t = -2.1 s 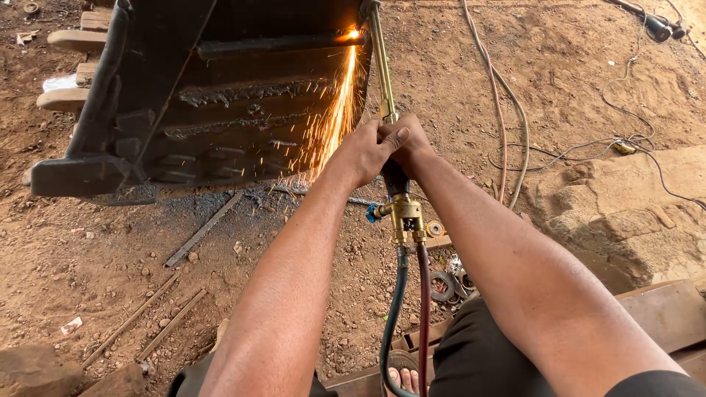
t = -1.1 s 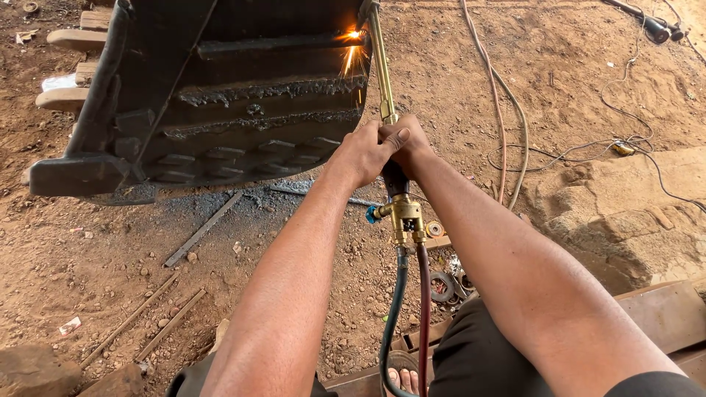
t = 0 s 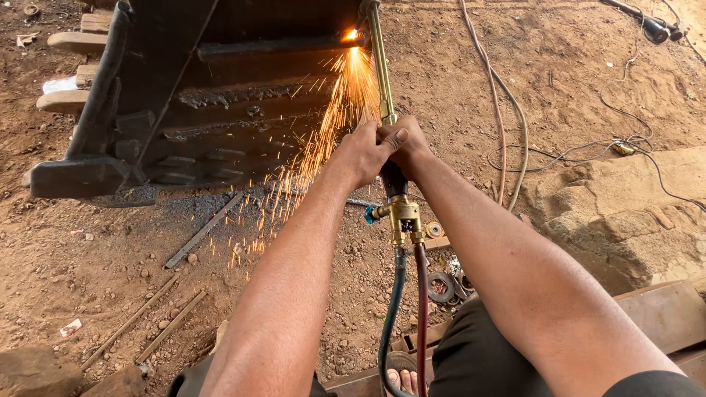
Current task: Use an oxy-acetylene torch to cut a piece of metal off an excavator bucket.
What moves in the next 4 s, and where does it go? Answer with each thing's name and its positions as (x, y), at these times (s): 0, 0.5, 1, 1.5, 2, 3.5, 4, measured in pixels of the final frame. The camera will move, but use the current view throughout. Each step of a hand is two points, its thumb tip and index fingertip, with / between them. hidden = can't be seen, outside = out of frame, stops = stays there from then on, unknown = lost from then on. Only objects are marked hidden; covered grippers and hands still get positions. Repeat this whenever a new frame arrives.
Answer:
left hand: (403, 132)/(383, 136) (405, 131)/(383, 134) (405, 133)/(378, 126) (404, 134)/(383, 132) (404, 132)/(383, 141) (411, 131)/(398, 158) (407, 137)/(393, 153)
right hand: (379, 134)/(378, 145) (379, 132)/(379, 145) (379, 132)/(379, 145) (379, 135)/(379, 145) (378, 135)/(377, 146) (377, 109)/(375, 136) (374, 132)/(380, 144)

